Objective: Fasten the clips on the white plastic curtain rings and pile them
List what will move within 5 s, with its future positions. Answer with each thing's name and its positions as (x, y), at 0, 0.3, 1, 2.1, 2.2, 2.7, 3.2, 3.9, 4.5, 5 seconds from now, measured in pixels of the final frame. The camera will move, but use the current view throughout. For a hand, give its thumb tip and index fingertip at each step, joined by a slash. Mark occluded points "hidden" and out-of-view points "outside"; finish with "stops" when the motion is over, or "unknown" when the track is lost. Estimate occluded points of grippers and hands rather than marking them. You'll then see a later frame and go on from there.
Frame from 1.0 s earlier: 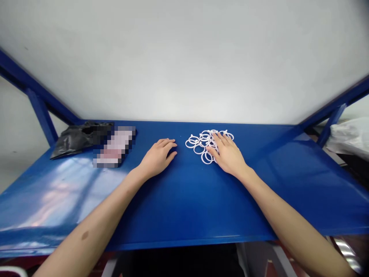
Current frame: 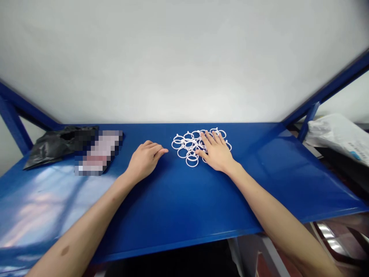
pair of white curtain rings: (192, 159) (192, 159) (192, 160) (183, 157) (183, 156) (182, 157) (157, 141) (145, 141) stops
left hand: (166, 149)/(164, 156) (160, 151)/(170, 151) (169, 155)/(172, 156) (181, 170)/(179, 173) (179, 168)/(178, 172) (181, 164)/(177, 170) (154, 147)/(159, 149) (169, 158)/(172, 154) stops
right hand: (195, 150)/(202, 133) (192, 151)/(197, 133) (191, 164)/(193, 165) (183, 170)/(186, 171) (182, 170)/(186, 170) (185, 165)/(186, 168) (187, 157)/(183, 147) (198, 152)/(196, 154) (197, 155)/(198, 157) (190, 149)/(190, 151)

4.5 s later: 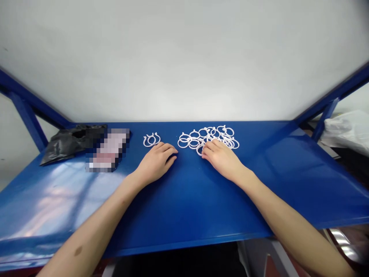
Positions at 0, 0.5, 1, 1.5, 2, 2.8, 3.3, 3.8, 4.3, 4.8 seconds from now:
pair of white curtain rings: hidden (194, 145) (192, 149) (186, 157) (188, 156) (152, 140) hidden hidden hidden hidden
pair of white curtain rings: (184, 140) (184, 140) (184, 140) (184, 140) (184, 140) (184, 140) (184, 140) (182, 142) (180, 143) (189, 156)
left hand: (175, 156)/(178, 154) (176, 157)/(179, 154) (179, 157)/(182, 155) (183, 166)/(183, 173) (182, 161)/(182, 170) (152, 142)/(150, 143) (163, 144)/(164, 143) (170, 150)/(171, 149) (171, 152)/(171, 151) (187, 165)/(184, 170)
right hand: (203, 154)/(205, 156) (196, 148)/(196, 150) (195, 154)/(195, 156) (190, 168)/(189, 168) (193, 164)/(190, 167) (197, 140)/(196, 140) (184, 142)/(185, 140) (183, 143)/(185, 142) (179, 147)/(179, 146) (192, 163)/(192, 165)

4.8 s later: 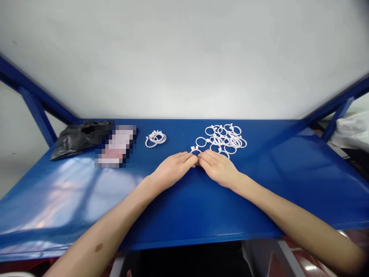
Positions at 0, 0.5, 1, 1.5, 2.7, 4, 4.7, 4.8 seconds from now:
pair of white curtain rings: (196, 154) (197, 155) (191, 146) (160, 136) hidden hidden hidden hidden
left hand: (195, 163)/(192, 168) (195, 164)/(193, 169) (189, 155)/(190, 157) (164, 139)/(161, 139) (191, 161)/(186, 161) (198, 169)/(197, 169) stops
right hand: (200, 161)/(199, 163) (199, 164)/(199, 166) (200, 160)/(193, 156) (204, 152)/(199, 149) (208, 160)/(204, 157) (206, 157)/(207, 159) (204, 156)/(205, 159) (203, 156)/(204, 158)

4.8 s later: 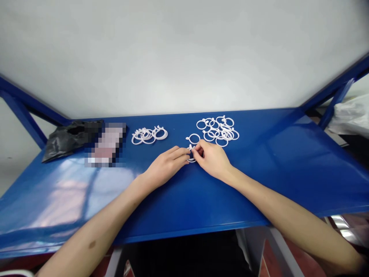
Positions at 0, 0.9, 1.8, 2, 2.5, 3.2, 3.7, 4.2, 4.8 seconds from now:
pair of white curtain rings: (191, 155) (189, 154) (179, 142) (164, 133) hidden hidden hidden hidden hidden
pair of white curtain rings: hidden hidden hidden hidden (207, 137) (188, 154) (187, 155) (187, 154) (154, 133)
left hand: (188, 162)/(190, 162) (182, 160)/(184, 164) (177, 151)/(180, 154) (163, 140)/(167, 142) (163, 139)/(163, 135) (184, 160)/(184, 164) (182, 161)/(185, 166) (185, 157)/(182, 165) (159, 136)/(159, 136)
right hand: (194, 150)/(195, 153) (193, 159)/(191, 163) (192, 153)/(187, 149) (201, 141)/(199, 134) (208, 141)/(206, 142) (188, 161)/(189, 162) (191, 160)/(191, 161) (190, 159)/(191, 163) (196, 146)/(193, 139)

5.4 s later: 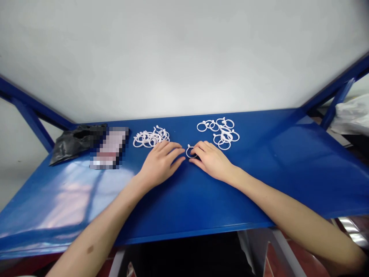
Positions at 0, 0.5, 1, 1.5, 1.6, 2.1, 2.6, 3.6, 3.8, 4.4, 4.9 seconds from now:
white curtain ring: (191, 152) (190, 155) (189, 155) (190, 157) (189, 156) (188, 156) (183, 156) (184, 153) (174, 146) hidden hidden
white curtain ring: hidden (217, 138) (213, 139) (196, 145) (192, 150) (188, 154) (184, 153) (187, 150) (175, 143) hidden hidden
left hand: (182, 156)/(184, 152) (189, 161)/(190, 158) (188, 159)/(189, 156) (188, 160)/(189, 160) (188, 160)/(187, 160) (189, 161)/(187, 163) (181, 163)/(182, 168) (182, 158)/(184, 165) (170, 152)/(176, 152) (155, 145)/(156, 141) (163, 147)/(161, 147)
right hand: (191, 157)/(193, 153) (216, 142)/(215, 142) (210, 146)/(211, 138) (198, 153)/(198, 152) (193, 157)/(193, 157) (189, 160)/(190, 160) (188, 162)/(190, 164) (192, 160)/(191, 162) (195, 155)/(186, 148) (222, 139)/(222, 139) (220, 134)/(220, 135)

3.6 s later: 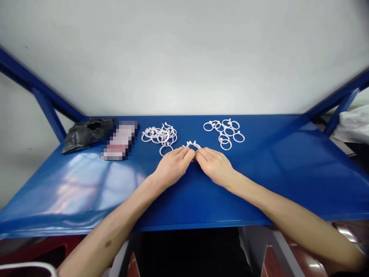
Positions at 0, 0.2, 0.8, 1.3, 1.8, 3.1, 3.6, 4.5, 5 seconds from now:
white curtain ring: (193, 149) (183, 142) hidden hidden hidden hidden hidden hidden hidden
white curtain ring: (193, 148) (182, 140) hidden hidden hidden hidden hidden hidden hidden
pair of white curtain rings: (225, 142) (225, 142) (225, 142) (224, 138) (220, 140) (191, 156) (195, 155) (157, 139) hidden
white curtain ring: (239, 138) (239, 138) (239, 138) (239, 138) (239, 138) (239, 138) (239, 138) (238, 137) (229, 133)
left hand: (188, 154)/(189, 162) (177, 148)/(182, 149) (163, 141)/(164, 137) (170, 143)/(169, 143) (179, 150)/(179, 152) (189, 165)/(188, 168) (190, 161)/(187, 166) (164, 138)/(162, 134) (169, 140)/(167, 130)
right hand: (198, 157)/(196, 160) (201, 152)/(193, 145) (227, 139)/(227, 140) (225, 135)/(225, 136) (221, 134)/(222, 136) (193, 168)/(195, 166) (195, 160)/(199, 164) (236, 138)/(237, 136) (230, 136)/(229, 136)

